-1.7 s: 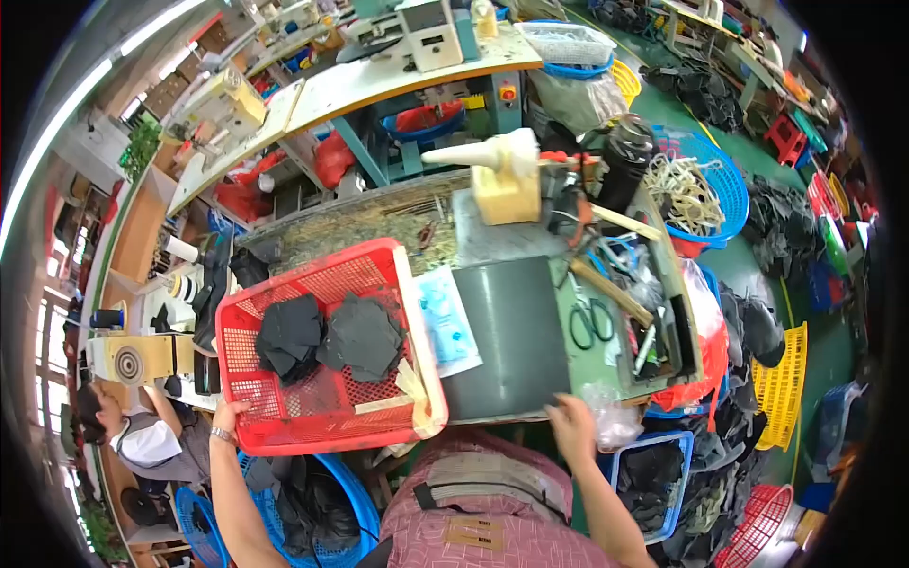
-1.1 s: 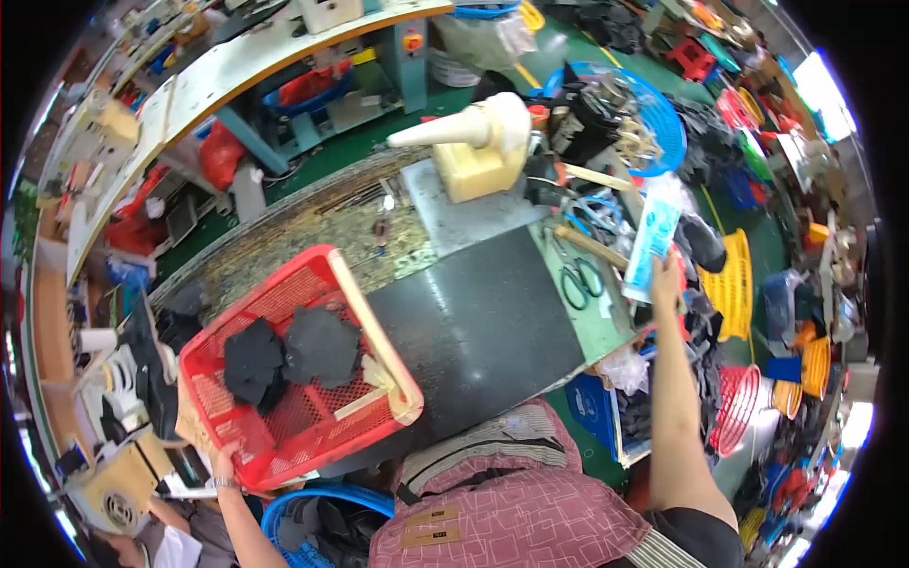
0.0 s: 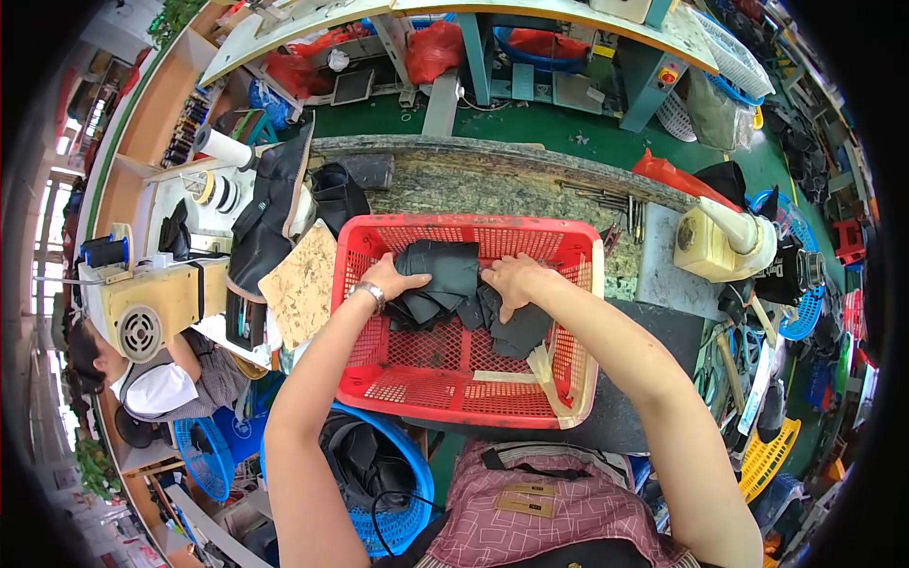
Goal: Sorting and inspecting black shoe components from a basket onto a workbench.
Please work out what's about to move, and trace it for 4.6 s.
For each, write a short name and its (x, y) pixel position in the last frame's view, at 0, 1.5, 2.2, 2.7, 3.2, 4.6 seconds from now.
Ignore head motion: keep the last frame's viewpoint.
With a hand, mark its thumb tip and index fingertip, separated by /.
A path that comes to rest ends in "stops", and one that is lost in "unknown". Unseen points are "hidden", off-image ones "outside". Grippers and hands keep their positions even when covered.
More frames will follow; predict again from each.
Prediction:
red plastic basket: (466, 321) (466, 321) (466, 321) (466, 321) (469, 313) (505, 189)
stack of black fabric pieces: (435, 281) (406, 364) (632, 409) (636, 412) (624, 391) (572, 357)
stack of gray pieces: (514, 315) (663, 339) stops
left hand: (425, 277)/(396, 262) (381, 380)/(393, 321) (613, 420)/(634, 429) (629, 416)/(636, 434) (444, 238)/(441, 211) (575, 402)/(594, 384)
right hand: (507, 322)/(484, 279) (468, 316)/(437, 283) (694, 371)/(654, 343) (682, 416)/(662, 351) (658, 387)/(647, 371) (576, 439)/(587, 430)

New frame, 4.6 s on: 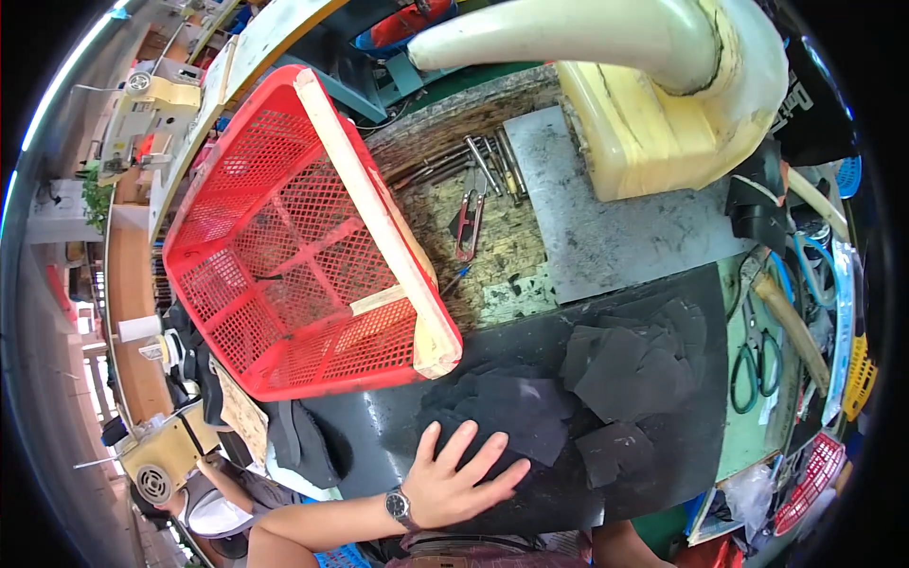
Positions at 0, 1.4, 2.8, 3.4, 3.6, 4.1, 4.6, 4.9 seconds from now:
stack of black fabric pieces: (497, 419) (470, 430) stops
gray notched piece: (615, 453) (620, 410) (633, 499) (519, 542) (535, 522) (531, 509) (524, 525) (524, 525)
left hand: (503, 491)/(521, 466) (524, 514)/(524, 493) (616, 472)/(624, 462) (529, 520)/(531, 496) (513, 517)/(503, 478) (513, 507)/(509, 489) (476, 459)/(471, 439) (469, 454)/(464, 428)
right hand: (614, 459)/(626, 444) (630, 414)/(655, 383) (675, 475)/(679, 472) (570, 529)/(577, 508) (571, 512)/(575, 502) (561, 496)/(570, 492) (648, 472)/(659, 468) (525, 511)/(525, 511)

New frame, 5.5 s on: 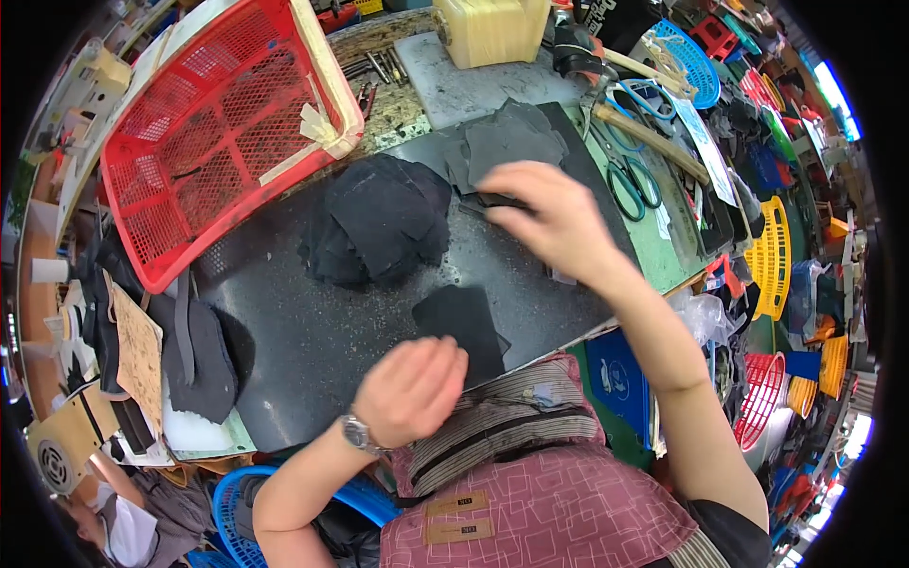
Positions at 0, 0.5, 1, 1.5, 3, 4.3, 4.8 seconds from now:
gray notched piece: (551, 282) (536, 310) (467, 343) (463, 341) hidden hidden hidden
black notched fabric piece: hidden hidden hidden (388, 207) (453, 320) stops
gray notched piece: hidden (565, 246) (565, 246) (565, 246) (576, 271) (473, 342) (469, 338)
left hand: (439, 376)/(448, 351) (457, 332)/(450, 296) (444, 349)/(420, 295) (427, 288)/(415, 242) (437, 338)/(435, 322) (441, 366)/(412, 302) (438, 354)/(431, 305)
right hand: (501, 221)/(492, 191) (543, 286)/(554, 276) (486, 329)/(486, 300) (442, 125)/(445, 86) (570, 271)/(581, 245) (480, 333)/(480, 314) (480, 325)/(489, 303)

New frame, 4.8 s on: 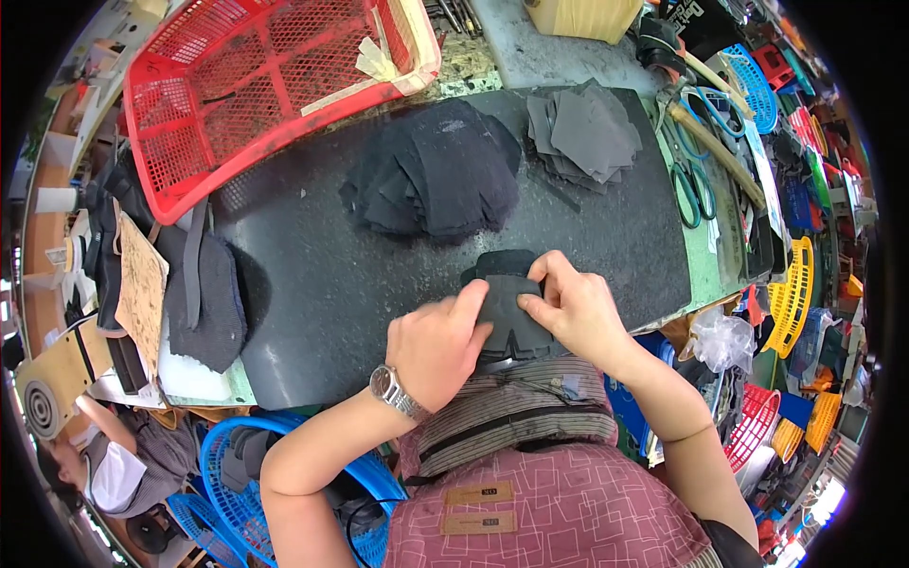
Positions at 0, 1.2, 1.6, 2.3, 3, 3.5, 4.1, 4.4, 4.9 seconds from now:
stack of gray pieces: (584, 133) (592, 154) (621, 185) (640, 164) (640, 164) (640, 164) (640, 164) (640, 164) (620, 191)
gray notched piece: hidden hidden (612, 155) (603, 254) (519, 304) (516, 309) (516, 309) hidden hidden
black notched fabric piece: hidden hidden hidden hidden hidden (461, 173) (455, 155) (523, 299) (538, 305)
left hand: (476, 328)/(479, 273) (556, 295)/(552, 242) (586, 161)/(577, 124) (556, 247)/(543, 184) (478, 301)/(485, 256) (457, 223)/(460, 197) (415, 149)/(411, 151) (512, 363)/(518, 329) (634, 192)/(628, 100)
right hand: (525, 302)/(537, 281) (591, 144)/(589, 105) (615, 163)/(605, 115) (608, 238)/(600, 193) (540, 295)/(534, 245) (505, 247)/(506, 232) (473, 221)/(467, 197) (589, 145)/(581, 111) (628, 152)/(628, 132)

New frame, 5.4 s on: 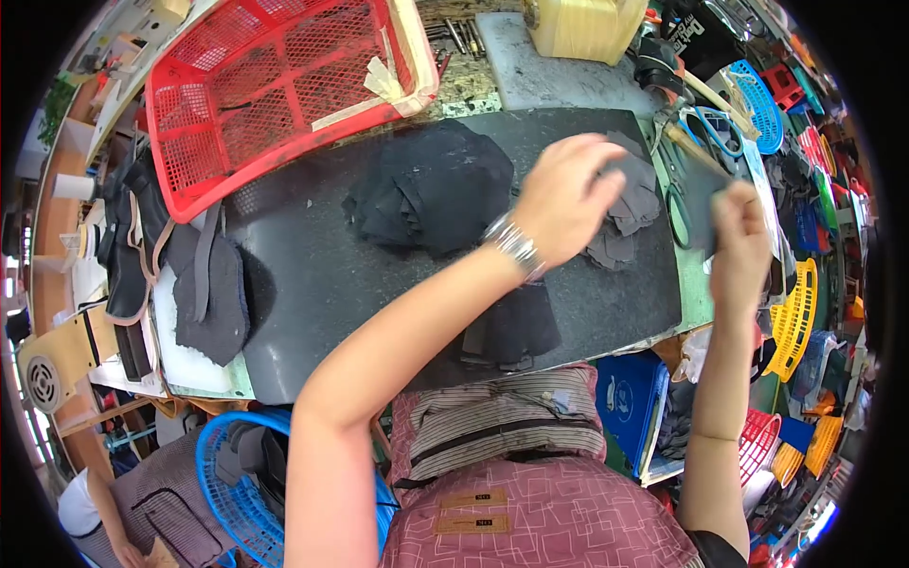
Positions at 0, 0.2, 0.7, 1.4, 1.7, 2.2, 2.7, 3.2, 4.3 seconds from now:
stack of gray pieces: (622, 203) (622, 203) (622, 203) (622, 203) (622, 203) (622, 203) (622, 203) (603, 182) (605, 197)
gray notched piece: (702, 199) (557, 306) (516, 320) hidden hidden hidden hidden hidden hidden
small stack of paired black and gray pieces: hidden hidden (507, 314) (205, 339) (165, 328) (172, 336) stops
black notched fabric piece: hidden hidden hidden hidden hidden (462, 196) (514, 290) (517, 319) (517, 319)
gray notched piece: hidden hidden hidden hidden hidden hidden hidden (620, 178) (522, 313)
left hand: (606, 200)/(607, 155) (525, 320)/(503, 246) (491, 343)/(489, 291) (227, 362)/(217, 327) (185, 310)/(145, 302) (448, 218)/(447, 209) (466, 334)/(484, 317) (601, 259)/(617, 219) (494, 302)/(494, 248)
right hand: (708, 203)/(716, 186) (579, 304)/(588, 255) (536, 321)/(537, 279) (559, 293)/(551, 279) (615, 228)/(610, 215) (490, 269)/(485, 255) (505, 189)/(494, 160) (637, 180)/(649, 167) (534, 308)/(540, 283)

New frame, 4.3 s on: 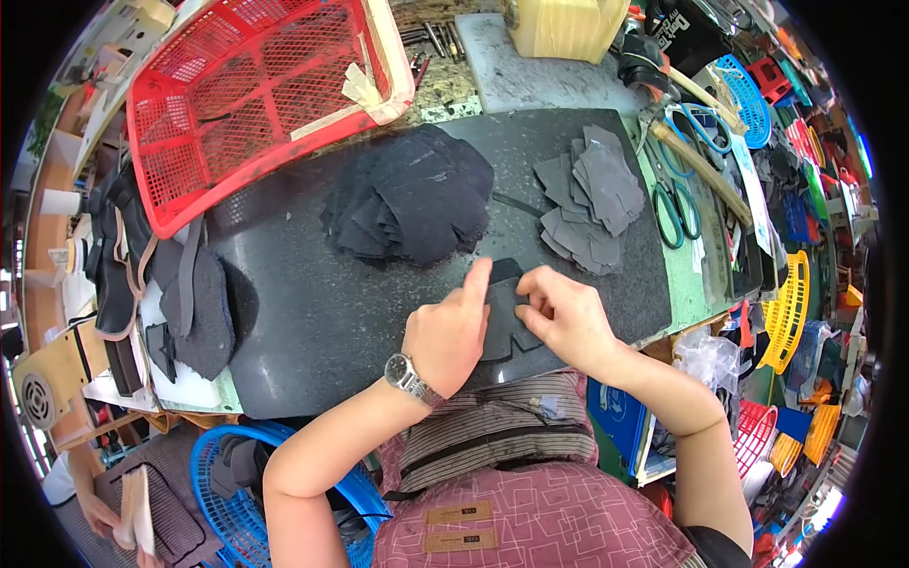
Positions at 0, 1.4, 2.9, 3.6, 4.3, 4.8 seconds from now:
stack of gray pieces: (591, 199) (598, 220) (588, 196) stops
gray notched piece: hidden (617, 175) (507, 322) (515, 329) hidden hidden
black notched fabric piece: hidden hidden hidden (477, 218) (499, 296) (499, 296)
gray notched piece: hidden hidden hidden hidden (612, 262) (508, 324)
left hand: (480, 309)/(477, 254) (605, 184)/(602, 138) (481, 330)/(463, 263) (451, 285)/(453, 262) (544, 307)/(530, 229) (472, 330)/(447, 267)
right hand: (520, 315)/(526, 289) (612, 165)/(625, 157) (526, 314)/(526, 271) (475, 241)/(464, 208) (590, 261)/(587, 246) (529, 324)/(537, 325)

